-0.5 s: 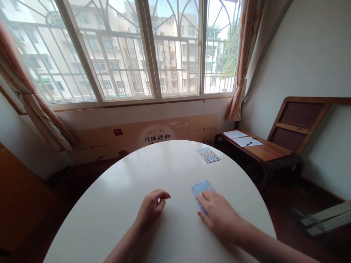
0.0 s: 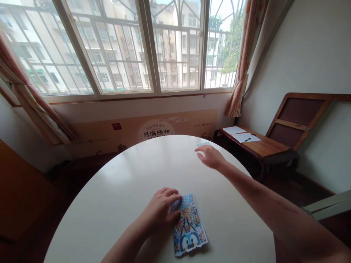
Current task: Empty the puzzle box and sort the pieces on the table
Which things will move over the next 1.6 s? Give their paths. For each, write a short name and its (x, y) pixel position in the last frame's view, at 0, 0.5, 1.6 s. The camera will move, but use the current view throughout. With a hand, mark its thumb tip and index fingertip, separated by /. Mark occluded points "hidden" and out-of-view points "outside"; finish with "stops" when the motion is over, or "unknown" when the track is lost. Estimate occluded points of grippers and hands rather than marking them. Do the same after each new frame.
blue Bluey puzzle package: (188, 224) (187, 237) (187, 246)
assembled Bluey jigsaw puzzle: (203, 147) (207, 150) (176, 181)
left hand: (176, 213)/(183, 201) (176, 240)/(182, 232) unknown
right hand: (198, 156)/(195, 154) (207, 155)/(209, 151) (223, 179)/(215, 167)

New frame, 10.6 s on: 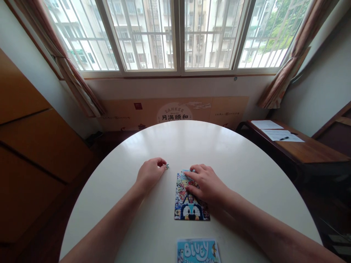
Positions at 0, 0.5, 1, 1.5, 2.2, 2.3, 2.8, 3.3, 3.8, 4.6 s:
small jigsaw piece: hidden hidden (182, 172) (172, 162) (169, 167) hidden hidden hidden hidden hidden
small jigsaw piece: hidden hidden hidden hidden hidden hidden hidden (186, 172) (179, 166) hidden
left hand: (165, 165)/(166, 166) (183, 174)/(183, 173) (180, 172)/(183, 171) (170, 163)/(171, 162) (170, 166)/(173, 162) (180, 171)/(181, 168) (186, 176)/(185, 173) (183, 174)/(185, 172) (177, 166)/(179, 167) (183, 173)/(184, 171)
right hand: (187, 186)/(184, 174) (188, 186)/(187, 174) (188, 187)/(187, 175) (189, 185)/(187, 175) (193, 188)/(190, 175) (192, 189)/(189, 176) (192, 189)/(191, 174) (191, 189)/(190, 174) (191, 188)/(189, 174) (193, 193)/(188, 175)

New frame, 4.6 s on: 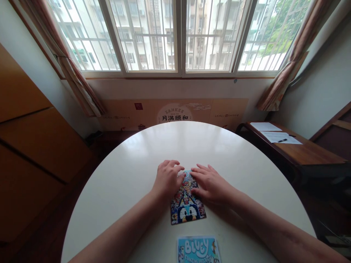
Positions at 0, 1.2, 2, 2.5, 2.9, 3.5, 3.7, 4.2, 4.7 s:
small jigsaw piece: (186, 173) (169, 167) hidden hidden hidden hidden hidden hidden hidden
small jigsaw piece: hidden hidden (189, 174) (190, 173) (189, 173) (166, 168) (166, 169) hidden hidden
left hand: (183, 173)/(184, 170) (166, 164)/(166, 166) (186, 177)/(187, 173) (185, 177)/(188, 172) (186, 172)/(187, 173) (163, 168)/(163, 170) (162, 168)/(163, 170) (174, 176)/(175, 173) (174, 178)/(174, 178)
right hand: (192, 192)/(188, 174) (190, 194)/(188, 176) (194, 187)/(191, 179) (194, 187)/(191, 179) (194, 187)/(190, 179) (195, 189)/(192, 179) (197, 188)/(194, 178) (197, 185)/(194, 174) (188, 199)/(182, 178)

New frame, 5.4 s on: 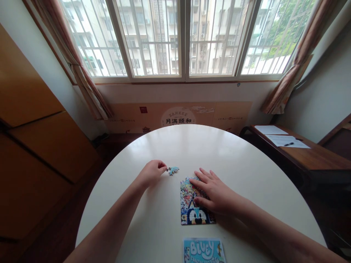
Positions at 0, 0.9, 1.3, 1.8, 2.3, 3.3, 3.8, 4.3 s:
small jigsaw piece: hidden (186, 179) (186, 178) (186, 177) (186, 177) (186, 177) (186, 177) (174, 169)
left hand: (167, 167)/(166, 171) (185, 180)/(186, 179) (184, 179)/(187, 177) (185, 178)/(188, 175) (184, 178)/(189, 176) (182, 177)/(189, 175) (183, 179)/(188, 177) (175, 168)/(178, 168)

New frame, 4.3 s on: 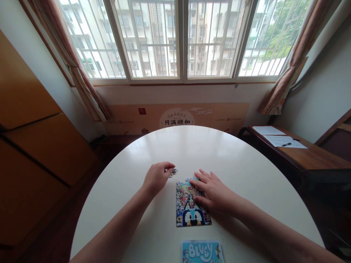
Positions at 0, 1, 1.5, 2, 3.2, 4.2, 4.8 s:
assembled Bluey jigsaw puzzle: (193, 202) (190, 203) (190, 204) (184, 206) (184, 207) (186, 207) (183, 203)
small jigsaw piece: hidden (186, 180) (172, 170) (174, 170) hidden hidden hidden
left hand: (173, 169)/(176, 170) (186, 182)/(186, 181) (171, 169)/(172, 171) (174, 169)/(176, 169) (184, 182)/(188, 180) (184, 181)/(189, 179) (185, 180)/(190, 176)
right hand: (195, 199)/(189, 182) (197, 197)/(192, 182) (196, 197)/(192, 183) (193, 196)/(190, 182) (195, 198)/(190, 185) (197, 197)/(191, 187) (197, 190)/(192, 181)

